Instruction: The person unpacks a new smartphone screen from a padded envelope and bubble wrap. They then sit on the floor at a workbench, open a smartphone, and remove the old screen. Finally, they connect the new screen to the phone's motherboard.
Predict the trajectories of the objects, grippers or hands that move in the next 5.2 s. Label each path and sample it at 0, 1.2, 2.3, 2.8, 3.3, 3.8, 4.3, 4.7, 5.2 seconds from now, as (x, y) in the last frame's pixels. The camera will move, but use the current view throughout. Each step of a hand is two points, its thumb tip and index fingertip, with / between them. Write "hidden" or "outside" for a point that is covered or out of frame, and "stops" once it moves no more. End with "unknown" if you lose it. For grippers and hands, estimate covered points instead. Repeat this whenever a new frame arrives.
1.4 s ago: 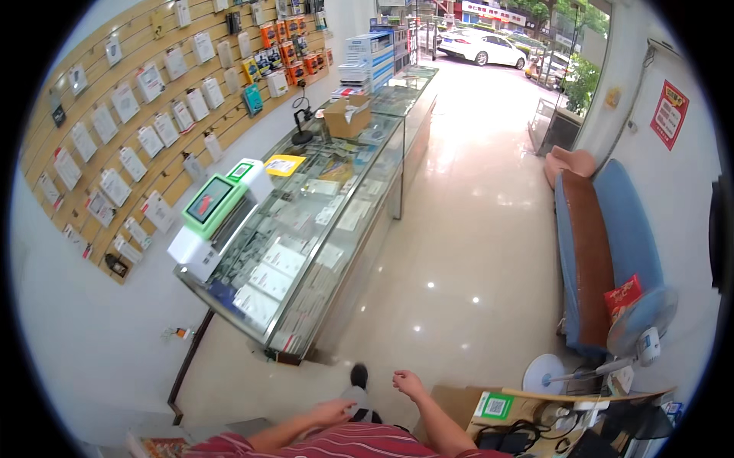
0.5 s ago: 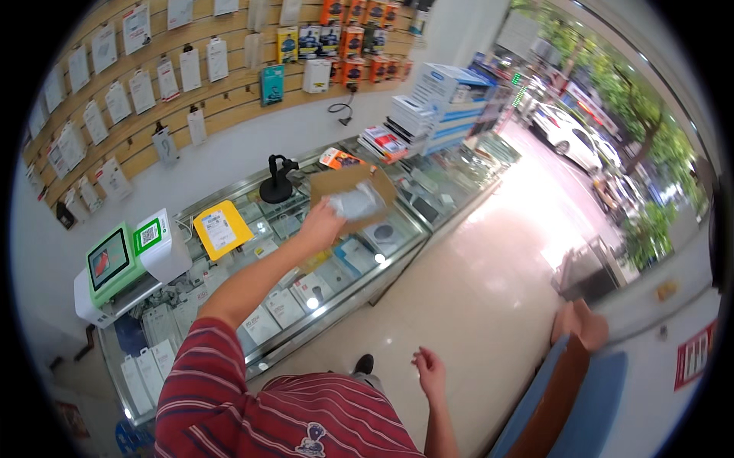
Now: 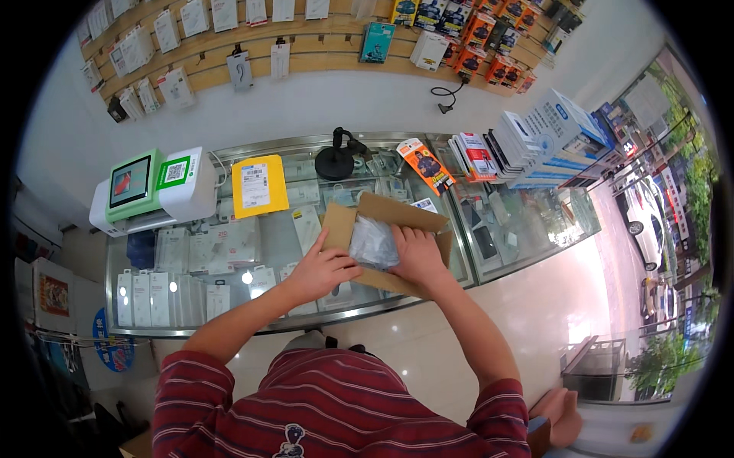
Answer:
open cardboard box: (384, 243) (396, 217) stops
translucent white air-cushion wrap: (373, 242) (352, 190) (241, 259) (198, 253) (197, 259) stops
phone screen in bubble sleeve: hidden (353, 202) (271, 269) (301, 255) (309, 260) (302, 260) stops
yellow padded envelope: (259, 185) (259, 185) (259, 185) (259, 185) (268, 180) (256, 217) (308, 313) (273, 328) (280, 230)
left hand: (339, 273)/(358, 270) (363, 244)/(314, 193) (259, 287)/(249, 277) (212, 278)/(186, 244) (260, 188)/(238, 173) (247, 240)/(240, 219) (259, 292)/(258, 288) (254, 324)/(237, 322) (211, 356)/(200, 348)
right hand: (391, 266)/(396, 226) (379, 220)/(373, 211) (287, 271)/(287, 264) (325, 260)/(325, 252) (330, 265)/(337, 250) (293, 194)/(294, 182) (275, 289)/(276, 288) (254, 309)/(256, 307) (282, 175)/(283, 181)

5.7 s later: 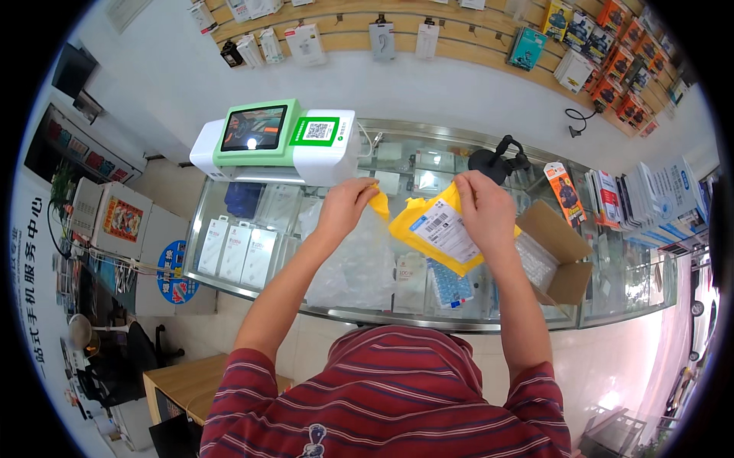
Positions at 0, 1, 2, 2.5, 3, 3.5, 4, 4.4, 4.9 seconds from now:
yellow padded envelope: (443, 229) (437, 228) (392, 207) (399, 228) (450, 173) (457, 180) (451, 186) (441, 196) (437, 232)
torn yellow envelope corner: (378, 203) (365, 190) stops
red and white card: hidden hidden hidden hidden (371, 230) (365, 229) (389, 203) (381, 196) (387, 205)
left hand: (374, 195)/(375, 188) (387, 242)/(375, 229) (364, 240)/(368, 215) (390, 241)/(393, 225) (361, 245)/(369, 231) (341, 237)/(349, 214) (397, 201)/(401, 191) (396, 218)/(384, 191) (387, 254)/(389, 237)
right hand: (459, 182)/(459, 182) (453, 182)/(452, 185) (451, 207)/(444, 189) (441, 225)/(428, 201) (488, 194)/(494, 178) (490, 201)/(486, 183) (496, 198)/(494, 179) (488, 200)/(483, 180) (465, 237)/(462, 221)

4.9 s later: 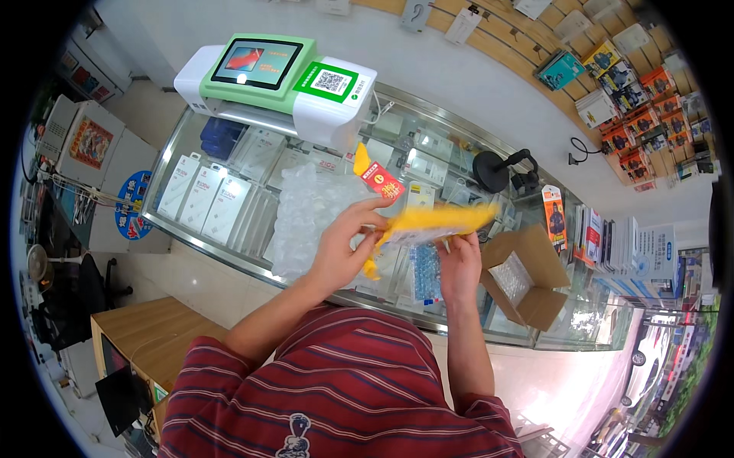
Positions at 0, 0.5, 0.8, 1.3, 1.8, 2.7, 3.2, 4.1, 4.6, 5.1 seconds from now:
yellow padded envelope: (430, 226) (434, 247) (421, 216) (437, 236) (423, 218) (417, 216) (390, 209) (384, 191) (412, 216) (416, 221)
left hand: (375, 238)/(383, 221) (378, 259)/(393, 255) (381, 224)/(381, 194) (416, 247)/(426, 224) (420, 248)/(421, 206) (412, 250)/(421, 211) (345, 233)/(375, 185) (329, 158)/(359, 148) (360, 175)/(383, 171) (376, 178)/(394, 178)
right hand: (455, 237)/(456, 219) (498, 222)/(447, 212) (460, 238)/(473, 203) (484, 247)/(488, 207) (443, 251)/(459, 214) (449, 251)/(450, 239) (416, 259)/(412, 247) (396, 256)/(386, 224) (423, 261)/(420, 250) (393, 223)/(381, 193)

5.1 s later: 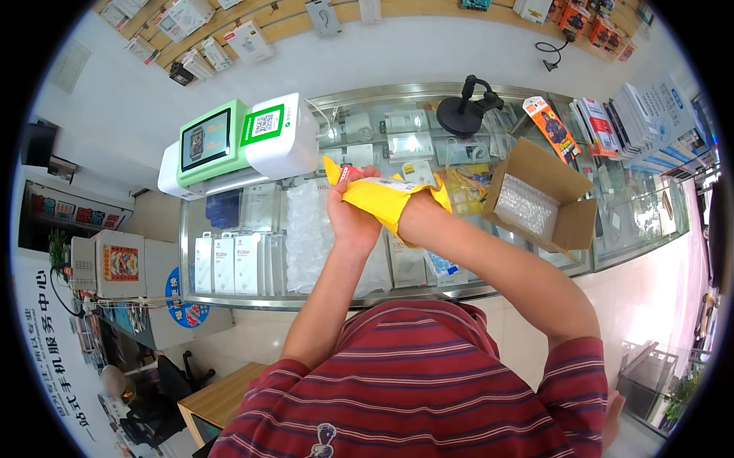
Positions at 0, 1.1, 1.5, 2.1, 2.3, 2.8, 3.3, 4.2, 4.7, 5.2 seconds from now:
phone screen in bubble sleeve: (443, 264) (443, 264) (443, 264) (443, 264) (443, 264) (443, 264) (443, 264) (446, 237) (337, 269) (196, 350)
yellow padded envelope: (393, 200) (400, 211) (405, 216) (392, 204) (378, 193) (375, 160) (386, 163) stops
small clear parts bag: hidden hidden hidden hidden (424, 197) (433, 207) (415, 224) (359, 248) (295, 293) (215, 363)
left hand: (344, 181)/(360, 172) (349, 189)/(365, 180) (356, 194)/(373, 186) (345, 189)/(360, 179) (333, 179)/(346, 170) (343, 165)/(319, 148) (408, 231)/(412, 217) (345, 245)/(352, 246) (280, 292)/(289, 290) (213, 364)/(213, 360)
right hand: (376, 212)/(352, 192) (389, 229)/(368, 205) (388, 220)/(376, 206) (417, 234)/(411, 224) (427, 206)/(430, 179) (440, 212)/(437, 195) (423, 226)/(417, 211) (448, 257)/(472, 230) (348, 296)/(338, 283) (213, 360)/(212, 355)

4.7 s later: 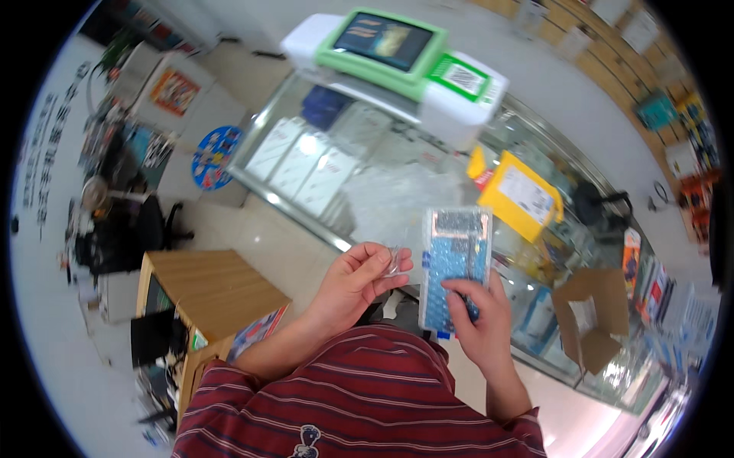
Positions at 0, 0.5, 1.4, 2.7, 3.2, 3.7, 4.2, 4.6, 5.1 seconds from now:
phone screen in bubble sleeve: (455, 270) (173, 248) (121, 190) (119, 156) (124, 151) (129, 151) (156, 146) (166, 149) (154, 148)
small clear parts bag: (396, 262) (229, 259) (145, 229) (139, 166) (137, 139) (140, 123) hidden hidden hidden
left hand: (381, 251)/(390, 255) (225, 260)/(228, 254) (141, 228)/(142, 232) (137, 167)/(138, 167) (135, 139)/(137, 139) (139, 122)/(138, 122) (135, 170)/(135, 165) (127, 140)/(123, 140) (113, 126)/(112, 126)
right hand: (446, 299)/(448, 283) (232, 258)/(234, 252) (144, 197)/(147, 195) (130, 164)/(131, 163) (130, 157)/(131, 156) (135, 157)/(137, 146) (159, 149)/(163, 145) (167, 152)/(174, 146) (153, 156)/(156, 153)

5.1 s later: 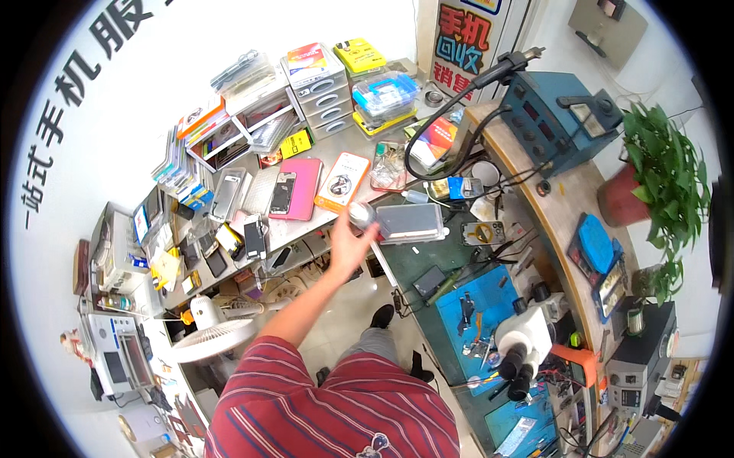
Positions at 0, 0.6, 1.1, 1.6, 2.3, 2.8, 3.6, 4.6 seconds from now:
phone screen in bubble sleeve: (515, 437) (515, 438) (513, 438) (515, 433) (515, 431) (515, 425) (496, 424) (514, 448)
small red and silver spray can: (364, 218) (313, 141) (322, 140) (322, 140) hidden hidden hidden hidden
clear plastic case with dark contents: (409, 221) (409, 221) (418, 224) (409, 222) (438, 408) (490, 398) (498, 407) (498, 407)
black pen-shaped tool: (505, 387) (505, 387) (505, 387) (505, 387) (501, 375) (521, 354) stops
left hand: (378, 225)/(357, 204) (322, 140)/(304, 129) (396, 249)/(404, 202) (387, 238)/(407, 203) (413, 419)/(440, 392) (466, 409)/(496, 390) (487, 405)/(508, 391) (519, 400)/(529, 375)
right hand: (505, 444)/(517, 448) (482, 454)/(497, 455) (478, 450)/(493, 452) (488, 448)/(503, 450) (488, 374)/(492, 373) (509, 427)/(522, 426) (504, 437)/(505, 432) outside

